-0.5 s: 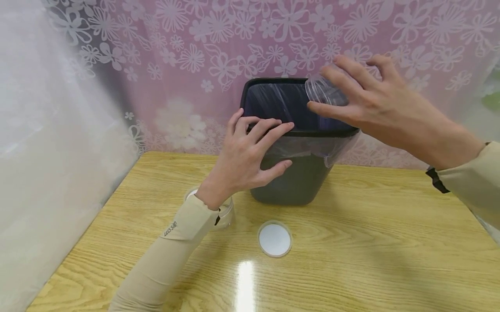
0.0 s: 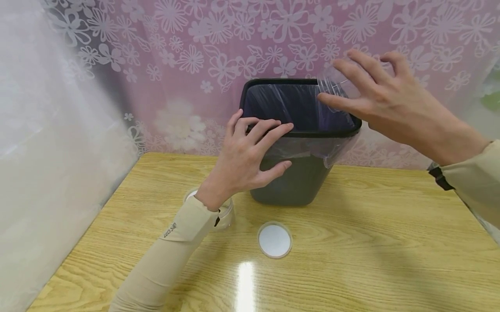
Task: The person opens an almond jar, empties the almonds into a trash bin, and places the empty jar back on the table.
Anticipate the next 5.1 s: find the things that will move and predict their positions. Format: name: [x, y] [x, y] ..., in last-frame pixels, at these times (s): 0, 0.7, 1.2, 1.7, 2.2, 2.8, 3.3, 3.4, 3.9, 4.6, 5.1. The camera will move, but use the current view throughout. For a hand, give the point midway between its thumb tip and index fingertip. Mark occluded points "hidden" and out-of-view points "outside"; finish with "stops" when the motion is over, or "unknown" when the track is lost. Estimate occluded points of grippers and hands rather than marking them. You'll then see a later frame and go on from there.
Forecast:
clear plastic jar: [349, 85] [360, 80] [366, 79] [373, 80] [383, 83] [386, 87] [393, 93] [395, 95] [400, 106] [408, 125] [400, 143]
right hand: [350, 103] [356, 90] [368, 87] [378, 85] [389, 82] [394, 87] [403, 96] [404, 98] [409, 106] [418, 128] [410, 147]

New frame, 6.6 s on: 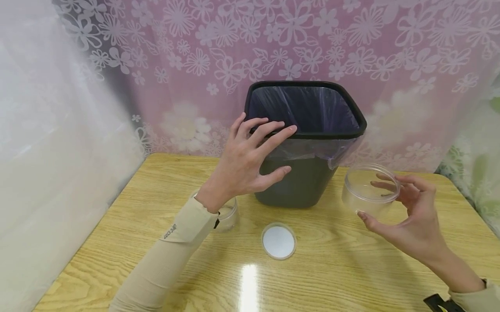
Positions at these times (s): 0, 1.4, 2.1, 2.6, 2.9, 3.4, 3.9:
clear plastic jar: [370, 192] [332, 226] [323, 237] [324, 237] [323, 239] stops
right hand: [385, 193] [343, 227] [333, 235] [328, 235] [326, 236] [322, 237] [320, 237]

